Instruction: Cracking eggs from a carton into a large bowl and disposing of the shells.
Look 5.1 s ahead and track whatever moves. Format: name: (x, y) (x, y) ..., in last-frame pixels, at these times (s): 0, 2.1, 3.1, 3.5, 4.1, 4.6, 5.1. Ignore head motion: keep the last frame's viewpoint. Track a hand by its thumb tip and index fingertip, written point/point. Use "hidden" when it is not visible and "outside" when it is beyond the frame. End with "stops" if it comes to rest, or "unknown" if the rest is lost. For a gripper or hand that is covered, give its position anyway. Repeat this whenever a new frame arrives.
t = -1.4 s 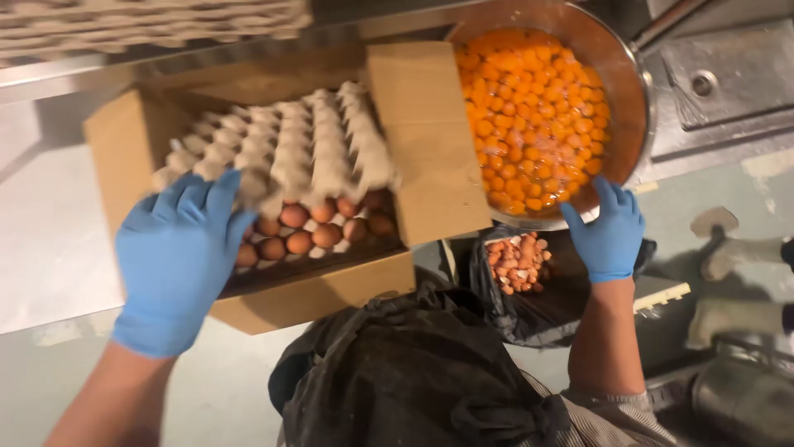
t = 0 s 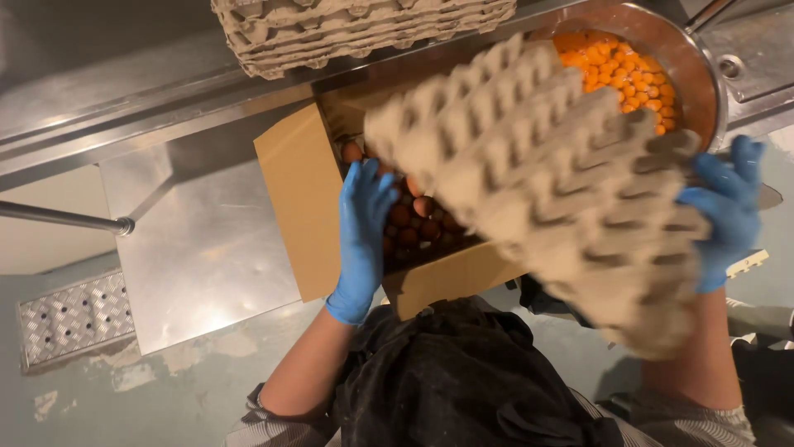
empty cardboard egg tray: (546, 186) outside hidden hidden hidden hidden hidden
brown egg: hidden hidden (608, 193) (651, 178) (642, 144) (645, 221) hidden
brown egg: hidden (469, 155) (469, 155) (479, 149) (495, 140) (511, 131) (645, 174)
left hand: (374, 246)/(356, 168) (467, 194)/(475, 190) (605, 206)/(589, 166) (453, 166)/(441, 160) (432, 184)/(428, 166) (509, 156)/(507, 123) (513, 119)/(502, 92)
right hand: (688, 190)/(693, 187) (561, 41)/outside (585, 190)/(614, 166) (636, 172)/(649, 156) (624, 143)/(644, 136) (654, 190)/(681, 164) (624, 177)/(644, 162)

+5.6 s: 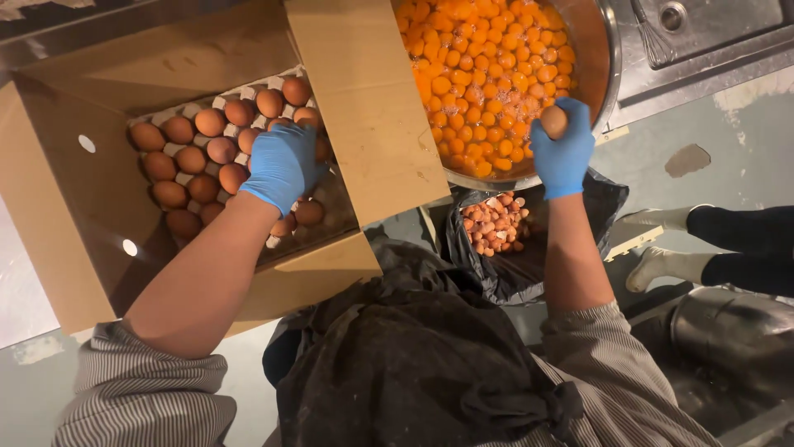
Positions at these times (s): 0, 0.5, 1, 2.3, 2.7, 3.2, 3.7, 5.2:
brown egg: (553, 120) (600, 158) hidden hidden hidden hidden hidden hidden
brown egg: (319, 148) (287, 118) (493, 185) hidden hidden hidden hidden hidden
brown egg: (306, 119) (306, 119) (306, 119) (434, 139) (525, 178) (530, 134) (545, 207) hidden
brown egg: (295, 89) (295, 89) (295, 89) (295, 89) (295, 89) (301, 93) (316, 99) (591, 193)
left hand: (320, 164)/(300, 143) (293, 138)/(276, 131) (481, 192)/(472, 167) (430, 153)/(427, 122) (367, 118)/(361, 98) (300, 110)/(288, 89) (331, 124)/(311, 86) (297, 215)/(310, 197)
right hand: (537, 122)/(560, 105) (574, 153)/(595, 143) (478, 179)/(495, 150) (517, 185)/(560, 151) (510, 172)/(523, 163) (510, 133)/(534, 130) (544, 207)/(574, 174) (563, 181)/(589, 163)

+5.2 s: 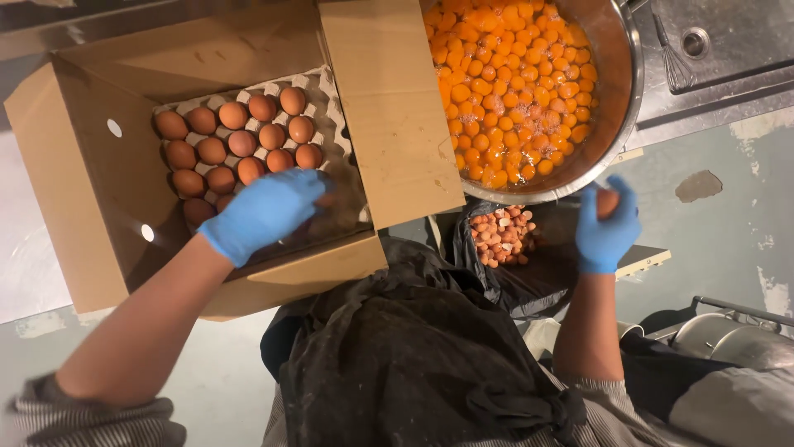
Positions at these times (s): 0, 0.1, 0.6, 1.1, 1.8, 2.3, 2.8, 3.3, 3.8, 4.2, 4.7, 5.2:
brown egg: (605, 202) (565, 218) hidden hidden hidden hidden hidden hidden hidden hidden hidden hidden
brown egg: (323, 199) (314, 169) (507, 186) (556, 165) (533, 230) hidden hidden hidden hidden hidden hidden hidden
brown egg: (318, 182) (318, 182) (318, 182) (315, 183) (323, 135) (548, 179) (554, 157) (538, 124) (542, 126) stops
left hand: (311, 207)/(325, 189) (317, 197)/(322, 169) (490, 206)/(481, 154) (316, 187)/(301, 177) (337, 165)/(328, 131) (428, 173)/(413, 134) (321, 171)/(296, 147) stops
right hand: (577, 189)/(605, 172) (559, 215)/(590, 188) (493, 181)/(517, 155) (536, 160)/(559, 152) (548, 219)/(584, 188) (528, 177)/(550, 161) (533, 154)/(561, 140) (517, 125)/(543, 116) (522, 132)/(541, 118) (522, 130)/(544, 123) stops

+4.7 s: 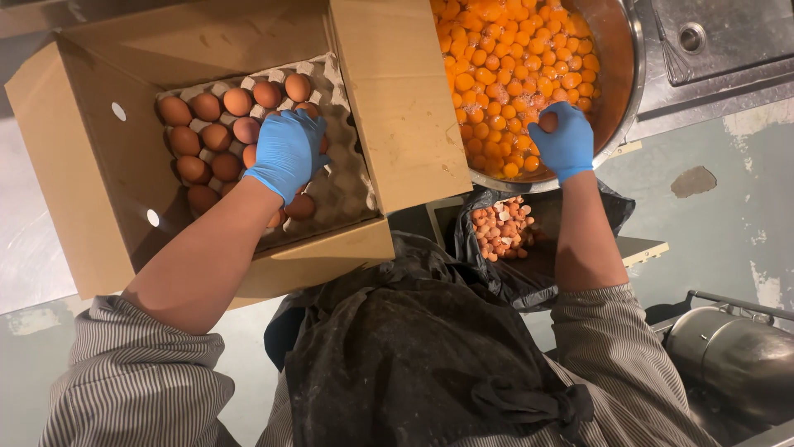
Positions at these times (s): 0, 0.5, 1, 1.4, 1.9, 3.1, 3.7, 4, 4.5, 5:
brown egg: (548, 122) (550, 121) (557, 114) (570, 104) (535, 237) hidden hidden hidden hidden hidden
brown egg: (323, 143) (323, 142) (322, 142) (323, 140) (300, 111) (578, 148) (583, 212) hidden hidden hidden
brown egg: (306, 112) (306, 112) (306, 112) (306, 112) (306, 112) (306, 112) (295, 80) (506, 151) (548, 184) (558, 125)
left hand: (324, 161)/(307, 133) (325, 161)/(308, 133) (325, 160)/(309, 133) (322, 157)/(307, 133) (309, 133)/(301, 95) (305, 115)/(292, 101) (306, 100)/(302, 64) (504, 168)/(506, 116) (301, 83)/(294, 69) (300, 90)/(303, 83)
right hand: (531, 125)/(548, 116) (532, 121)/(553, 117) (536, 122)/(560, 113) (548, 106)/(580, 103) (547, 239)/(572, 224) (558, 145)/(581, 134) (568, 216)/(589, 206) (539, 188)/(585, 150) (532, 180)/(551, 169) (542, 125)/(563, 121)

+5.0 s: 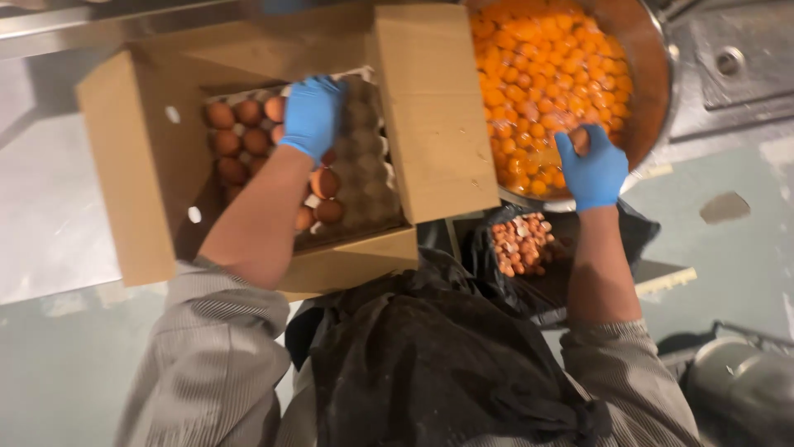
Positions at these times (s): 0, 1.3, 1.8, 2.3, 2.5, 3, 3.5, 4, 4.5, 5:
brown egg: hidden (570, 179) (632, 180) hidden hidden hidden hidden hidden hidden hidden
brown egg: (329, 211) (328, 215) (390, 210) (485, 201) (530, 198) (587, 166) (631, 188) hidden hidden hidden
brown egg: (324, 183) (324, 183) (324, 183) (324, 183) (324, 183) (323, 184) (326, 185) (493, 176) (567, 197) (580, 149)
left hand: (328, 99)/(330, 92) (312, 221)/(329, 206) (314, 219)/(322, 209) (477, 223)/(486, 167) (496, 218)/(497, 161) (323, 183)/(311, 170) (314, 182)/(314, 171) (491, 193)/(488, 153) (371, 149)/(353, 106) (323, 169)/(313, 160)
right hand: (562, 140)/(584, 136) (550, 175)/(572, 166) (601, 172)/(621, 164) (513, 224)/(562, 178) (515, 197)/(541, 174) (566, 163)/(591, 153) (604, 178)/(626, 171) (534, 211)/(576, 170) (557, 191)/(580, 176) (566, 148)/(587, 140)

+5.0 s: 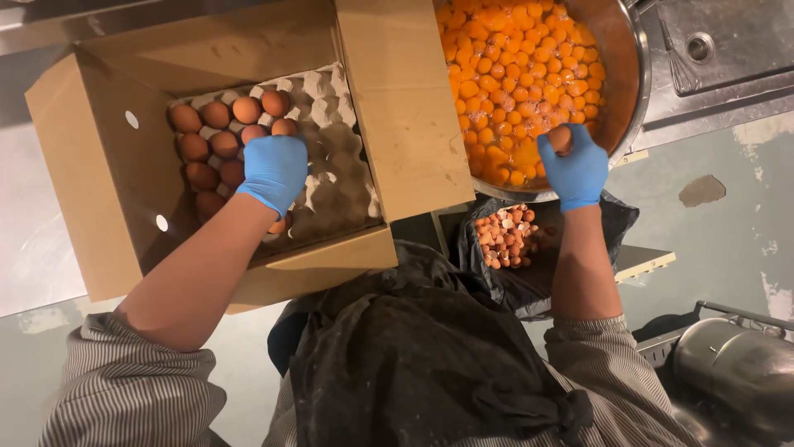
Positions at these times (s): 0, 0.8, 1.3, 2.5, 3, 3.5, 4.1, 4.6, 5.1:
brown egg: hidden (518, 195) (561, 182) hidden hidden hidden hidden hidden hidden
brown egg: (284, 129) (284, 129) (281, 136) (510, 196) (571, 185) (616, 180) hidden hidden hidden
brown egg: (275, 103) (275, 103) (275, 103) (275, 103) (275, 112) (266, 86) (549, 184) (568, 165) (572, 133)
left hand: (301, 166)/(290, 158) (509, 209)/(503, 171) (299, 136)/(279, 125) (507, 210)/(505, 175) (281, 118)/(266, 95) (276, 102)/(263, 77) (507, 198)/(497, 155) (275, 133)/(247, 113) (258, 105)/(240, 96)
right hand: (546, 138)/(567, 129) (500, 207)/(546, 170) (541, 180)/(561, 166) (501, 200)/(526, 164) (555, 183)/(572, 170) (594, 171)/(611, 162) (527, 177)/(550, 159) (547, 164)/(569, 155) (549, 131)/(573, 129)

